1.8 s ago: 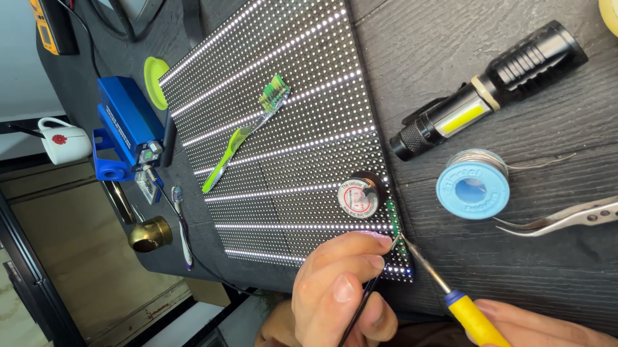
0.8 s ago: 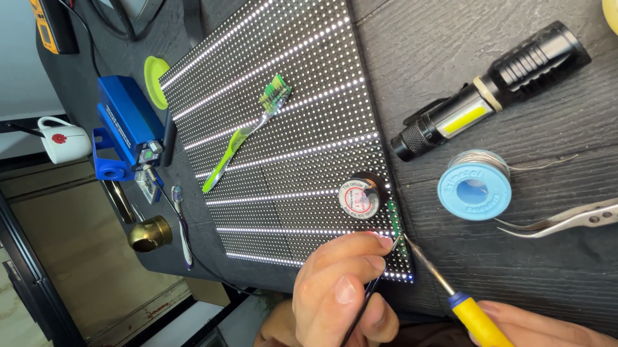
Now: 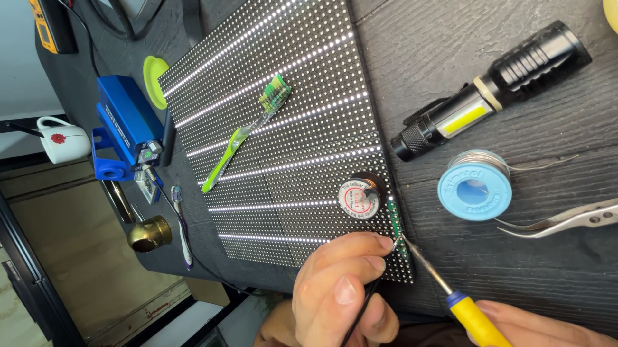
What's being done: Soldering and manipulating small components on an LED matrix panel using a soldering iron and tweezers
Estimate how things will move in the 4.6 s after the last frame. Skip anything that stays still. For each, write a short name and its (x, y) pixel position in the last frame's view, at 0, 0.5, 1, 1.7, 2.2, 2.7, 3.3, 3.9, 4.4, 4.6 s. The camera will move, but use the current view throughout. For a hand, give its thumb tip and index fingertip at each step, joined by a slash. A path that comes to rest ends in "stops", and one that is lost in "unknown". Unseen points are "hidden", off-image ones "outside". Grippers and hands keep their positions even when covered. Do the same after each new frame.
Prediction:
yellow and blue soldering iron: (482, 327) (481, 326) (485, 325) (489, 326) (489, 326) (492, 325) (497, 320) (502, 320) stops
left hand: (374, 309)/(347, 286) (375, 309)/(345, 288) (375, 308)/(346, 283) (374, 311)/(350, 285) (371, 308)/(349, 282) (373, 309)/(354, 278) (364, 306)/(338, 284) stops
right hand: outside/(458, 323) outside/(456, 323) outside/(463, 325) outside/(466, 326) outside/(468, 324) outside/(475, 321) (515, 343)/(488, 304) (507, 344)/(483, 318) (509, 342)/(487, 333) (510, 342)/(488, 337)

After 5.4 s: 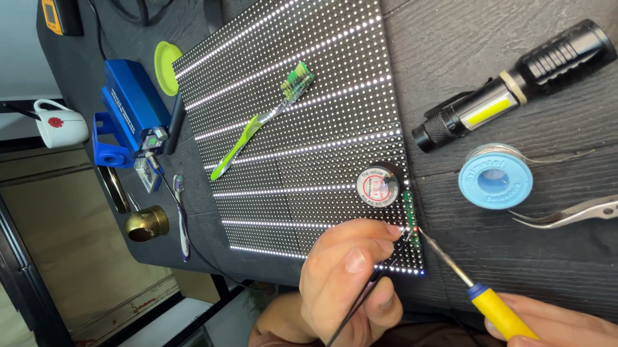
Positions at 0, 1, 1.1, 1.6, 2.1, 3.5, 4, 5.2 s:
yellow and blue soldering iron: (504, 317) outside outside outside outside outside (282, 328) (345, 325)
black tweezers: (367, 289) (318, 185) stops
light blue spool of solder wire: (495, 177) (495, 177) (495, 177) (495, 177) (495, 177) (583, 315) (516, 288) (505, 291)
left hand: (378, 293)/(354, 260) outside outside outside outside outside outside outside/(346, 340)
right hand: (514, 339)/(488, 309) outside outside unknown

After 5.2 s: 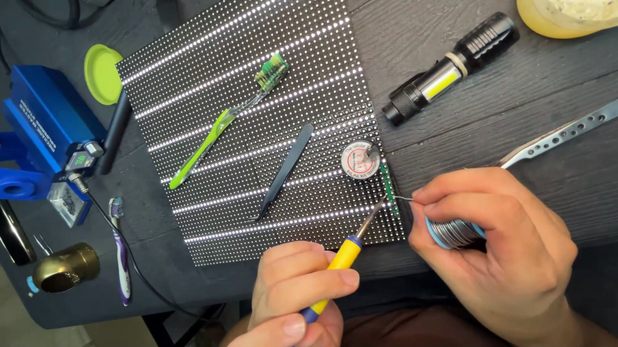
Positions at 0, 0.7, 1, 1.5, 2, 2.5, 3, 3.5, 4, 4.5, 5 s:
light blue spool of solder wire: (454, 230) (444, 230) (442, 230) (441, 229) (442, 228) (437, 227) stops
left hand: (309, 328)/(338, 290) (318, 332)/(306, 304) (314, 334)/(304, 306) (320, 324)/(297, 313) (321, 316)/(294, 314) (324, 313)/(294, 314) (319, 309)/(295, 311) (323, 307)/(294, 310) (316, 317)/(293, 308) (323, 302)/(292, 310) (321, 302)/(286, 309)
right hand: (408, 200)/(434, 211) (402, 204)/(426, 213) (402, 200)/(426, 214) (400, 203)/(424, 211) (399, 205)/(426, 210) (399, 203)/(422, 208) stops

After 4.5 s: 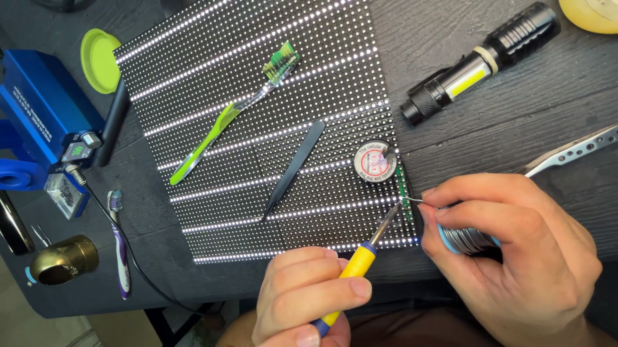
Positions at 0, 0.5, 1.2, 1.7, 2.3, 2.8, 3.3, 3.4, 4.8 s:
yellow and blue soldering iron: (351, 275) (348, 275) (351, 274) (350, 274) (349, 276) (348, 278) (342, 281) (336, 285) outside
left hand: (337, 313)/(308, 328) (335, 313)/(301, 326) (335, 318)/(308, 326) (332, 321)/(308, 326) (334, 320)/(307, 329) (337, 318)/(304, 332) (333, 325)/(297, 337) (327, 331)/(284, 341) outside

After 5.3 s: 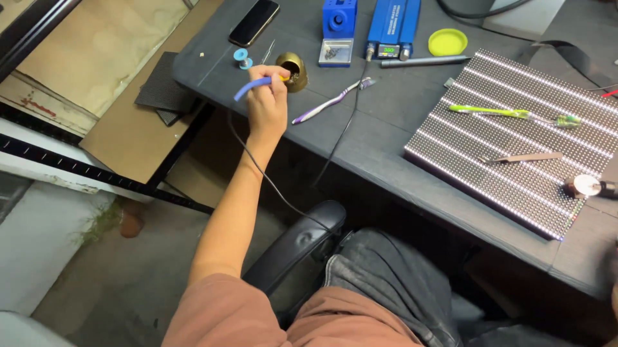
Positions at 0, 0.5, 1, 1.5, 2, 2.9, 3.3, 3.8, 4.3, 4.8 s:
yellow and blue soldering iron: (271, 80) (276, 78) (535, 220) outside outside outside outside outside outside (612, 256)
black tweezers: (525, 157) (525, 157) (525, 157) (525, 157) (535, 154) (560, 159) (542, 174) (540, 185) stops
left hand: (272, 76)/(276, 73) (276, 77)/(286, 74) (548, 234)/(534, 247) (589, 181)/(609, 162) (546, 148)/(559, 151) outside (612, 167)/outside (609, 173)/outside stops

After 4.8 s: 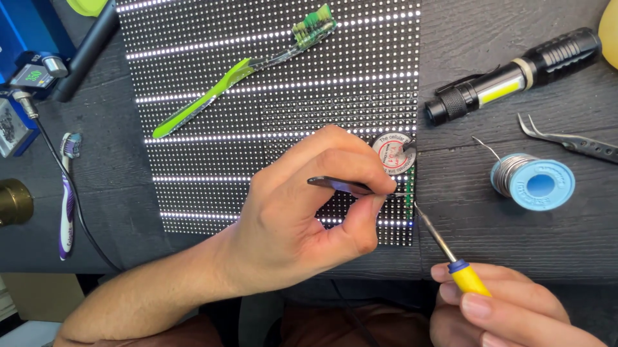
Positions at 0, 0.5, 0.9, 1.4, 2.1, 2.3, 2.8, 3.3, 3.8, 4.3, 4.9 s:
right hand: (465, 314)/(476, 311) (478, 326)/(470, 311) (485, 327)/(470, 303) (499, 338)/(477, 306) (495, 340)/(471, 301) (498, 339)/(471, 302) outside/(473, 309) (497, 346)/(477, 312) (497, 341)/(471, 303) stops

